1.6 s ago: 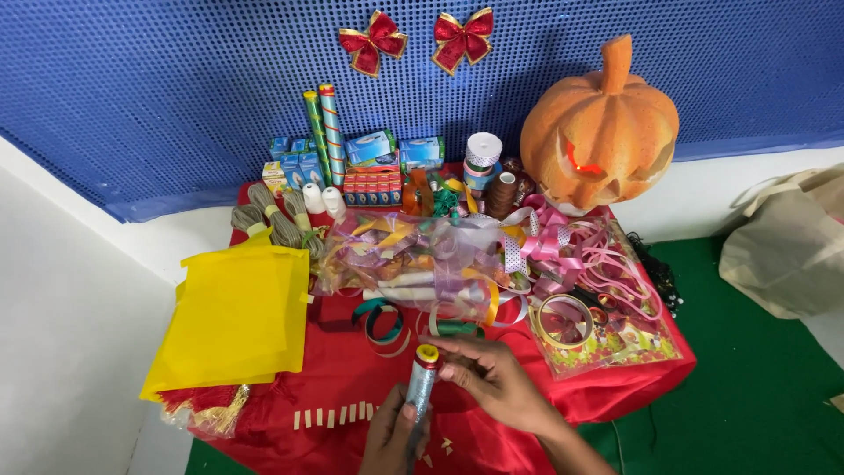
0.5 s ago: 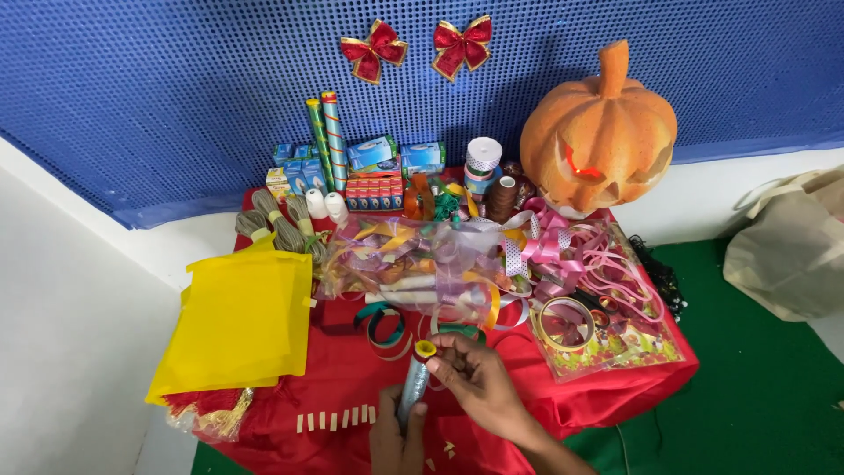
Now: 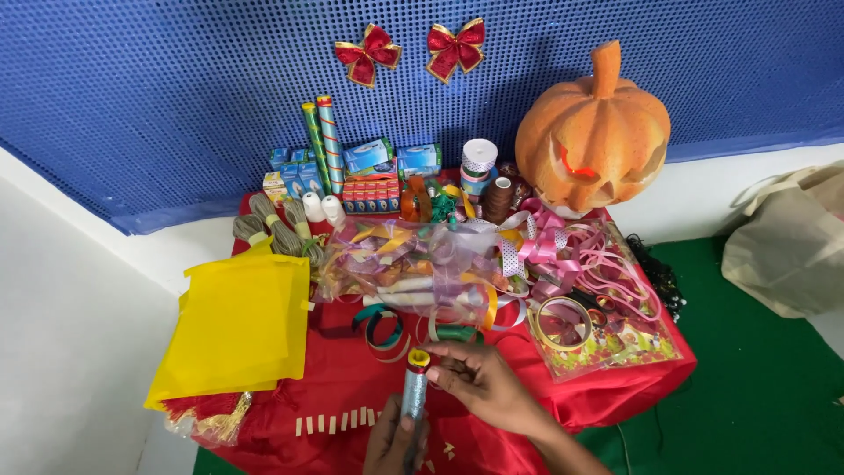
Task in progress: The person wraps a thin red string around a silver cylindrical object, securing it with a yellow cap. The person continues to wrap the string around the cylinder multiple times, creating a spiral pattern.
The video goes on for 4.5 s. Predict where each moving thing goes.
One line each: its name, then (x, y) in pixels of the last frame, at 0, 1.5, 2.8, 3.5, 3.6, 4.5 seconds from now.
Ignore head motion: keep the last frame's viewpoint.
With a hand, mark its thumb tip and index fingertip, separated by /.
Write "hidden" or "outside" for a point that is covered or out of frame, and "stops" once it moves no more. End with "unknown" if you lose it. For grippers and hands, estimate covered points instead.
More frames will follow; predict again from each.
silver-blue cylinder with yellow cap: (413, 402) (407, 428) (433, 426) (411, 426) (411, 428) (430, 416)
thin red string: (426, 371) (421, 385) (432, 388) (424, 375) (421, 377) (427, 390)
left hand: (412, 410)/(424, 417) (388, 385)/(423, 422) (432, 409)/(461, 409) (427, 382)/(429, 402) (421, 383)/(436, 386) (415, 389)/(418, 370)
right hand: (430, 375)/(421, 353) (423, 383)/(430, 392) (440, 387)/(447, 384) (429, 386)/(427, 388) (428, 391)/(426, 388) (429, 394)/(416, 376)

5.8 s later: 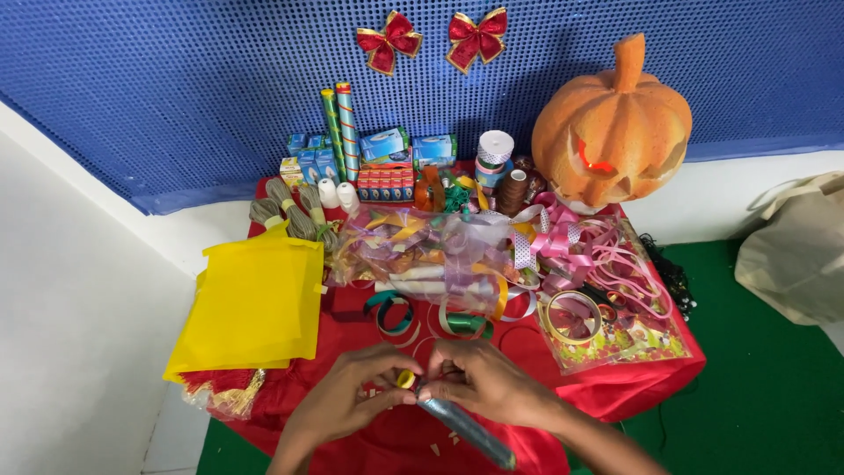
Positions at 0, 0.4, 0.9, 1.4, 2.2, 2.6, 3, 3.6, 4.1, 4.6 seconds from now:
silver-blue cylinder with yellow cap: (456, 421) (461, 422) (476, 426) (485, 423) (459, 347) (456, 363) (468, 387) (466, 363) (439, 336) (449, 372)
thin red string: (421, 387) (421, 388) (423, 399) (418, 398) (413, 373) (423, 369) (428, 377) (409, 366) (406, 366) (423, 362)
left hand: (416, 396)/(423, 374) (419, 399)/(415, 383) (419, 417)/(423, 394) (411, 408)/(412, 389) (402, 371)/(394, 349) (400, 383)/(398, 360) (400, 393)/(403, 374) (386, 376)/(381, 361) (380, 359)/(374, 341) (388, 377)/(392, 363)
right hand: (421, 396)/(431, 384) (426, 391)/(428, 386) (430, 389)/(430, 385) (432, 388)/(427, 389) (426, 392)/(421, 391) (438, 364)/(434, 359) (435, 351)/(435, 350) (418, 383)/(408, 376) (428, 392)/(427, 386) (446, 339)/(438, 342)

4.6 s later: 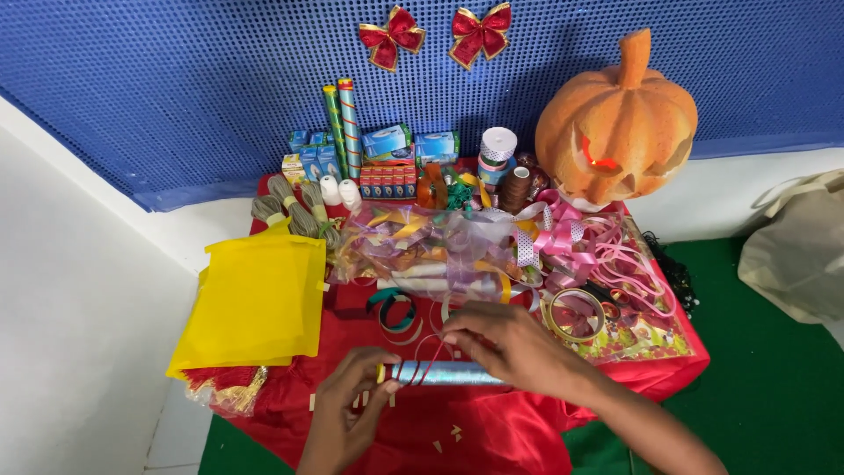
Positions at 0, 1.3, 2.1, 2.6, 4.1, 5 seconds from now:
silver-blue cylinder with yellow cap: (456, 373) (475, 394) (451, 356) (496, 442) (502, 434) (461, 362)
thin red string: (430, 364) (411, 378) (417, 395) (426, 403) (438, 408) (412, 367)
left hand: (395, 379)/(399, 365) (385, 385)/(390, 365) (369, 366)/(369, 347) (419, 420)/(424, 398) (426, 419)/(429, 400) (401, 376)/(399, 356)
right hand: (453, 341)/(445, 344) (455, 372)/(448, 352) (508, 466)/(491, 448) (447, 389)/(441, 391) (455, 380)/(457, 379) (448, 392)/(445, 387)

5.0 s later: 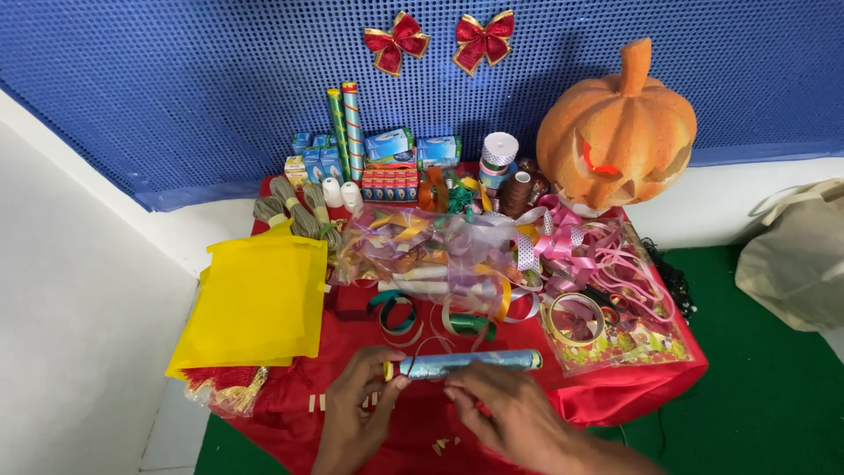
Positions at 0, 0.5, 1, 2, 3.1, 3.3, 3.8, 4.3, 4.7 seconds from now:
silver-blue cylinder with yellow cap: (463, 364) (459, 387) (466, 385) (458, 375) (445, 378) (448, 383) (446, 375) (428, 340) (436, 361)
thin red string: (414, 368) (437, 381) (433, 379) (411, 374) (428, 370) (428, 374) (423, 370) (409, 341) (422, 358)
left hand: (403, 377)/(401, 358) (405, 389)/(409, 374) (415, 374)/(417, 362) (374, 357)/(379, 377) (382, 351)/(375, 373) (380, 352)/(375, 374) (374, 348)/(374, 368) (359, 328)/(361, 350) (372, 342)/(369, 360)
right hand: (450, 394)/(447, 389) (444, 365)/(447, 372) (442, 364)/(448, 371) (435, 389)/(439, 393) (461, 326)/(457, 329) (463, 318)/(455, 317) (445, 346)/(442, 353) (446, 401)/(442, 398) (477, 359)/(469, 354)

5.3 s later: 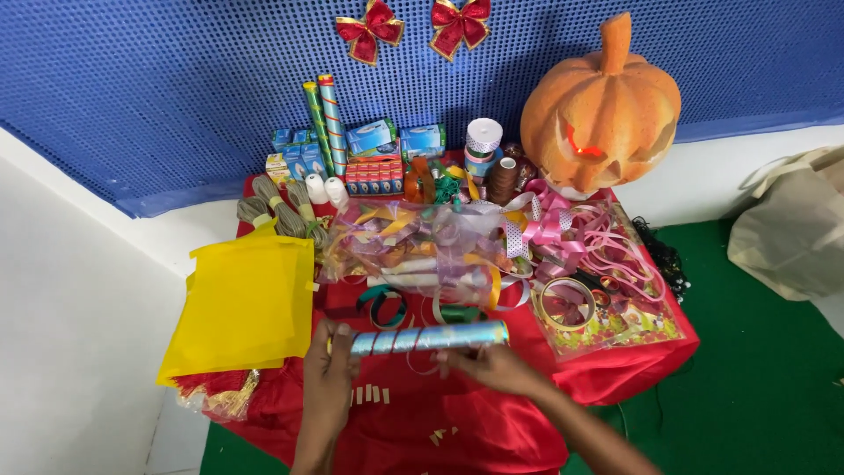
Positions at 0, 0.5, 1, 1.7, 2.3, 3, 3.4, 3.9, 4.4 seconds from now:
silver-blue cylinder with yellow cap: (422, 339) (412, 333) (424, 360) (426, 368) (422, 364) (410, 342) (410, 335) (414, 347) (410, 353)
thin red string: (417, 340) (411, 333) (424, 360) (424, 366) (420, 364) (407, 342) (407, 337) (415, 347) (418, 355)
left hand: (344, 326)/(343, 351) (344, 326)/(345, 350) (353, 336)/(348, 361) (355, 339)/(346, 364) (352, 340)/(343, 365) (336, 327)/(334, 352) (343, 324)/(344, 348) (352, 328)/(347, 349) (358, 314)/(357, 336)
right hand: (446, 360)/(435, 349) (459, 369)/(457, 363) (461, 326)/(461, 326) (448, 332)/(447, 333) (458, 319)/(458, 321) (428, 361)/(422, 370) (436, 368)/(436, 366) (444, 358)/(439, 354) (443, 365)/(442, 362)

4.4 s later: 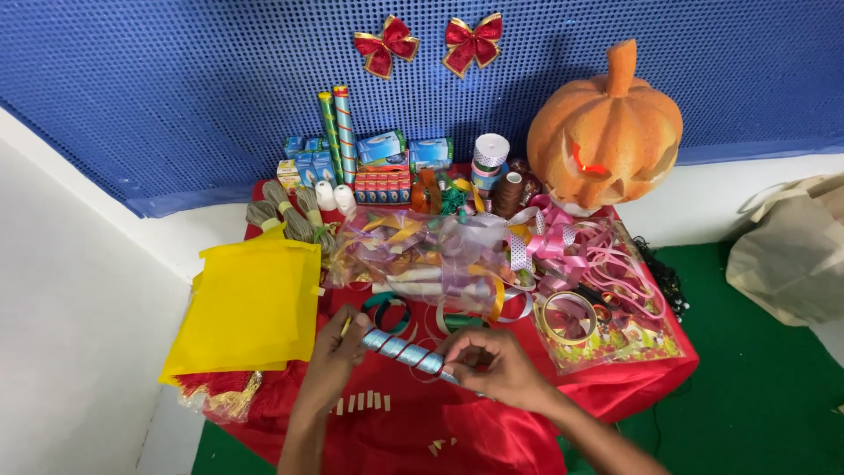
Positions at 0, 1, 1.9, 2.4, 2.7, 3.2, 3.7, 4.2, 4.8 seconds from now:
silver-blue cylinder with yellow cap: (414, 356) (418, 368) (416, 366) (416, 370) (416, 367) (425, 381) (434, 399) (432, 401) (426, 394)
thin red string: (422, 359) (405, 357) (405, 359) (404, 364) (403, 364) (408, 375) (417, 391) stops
left hand: (364, 316)/(363, 338) (430, 377)/(429, 359) (434, 382)/(430, 356) (427, 374)/(422, 368) (426, 368)/(415, 362) (429, 384)/(421, 368) (440, 402)/(433, 387) (438, 406)/(429, 389) (432, 401)/(425, 383)
right hand: (446, 370)/(446, 366) (444, 390)/(439, 384) (447, 385)/(443, 380) (443, 389)/(440, 382) (446, 385)/(447, 381) (490, 361)/(479, 378) (452, 389)/(440, 387) (452, 382)/(451, 384) (437, 388)/(435, 386)

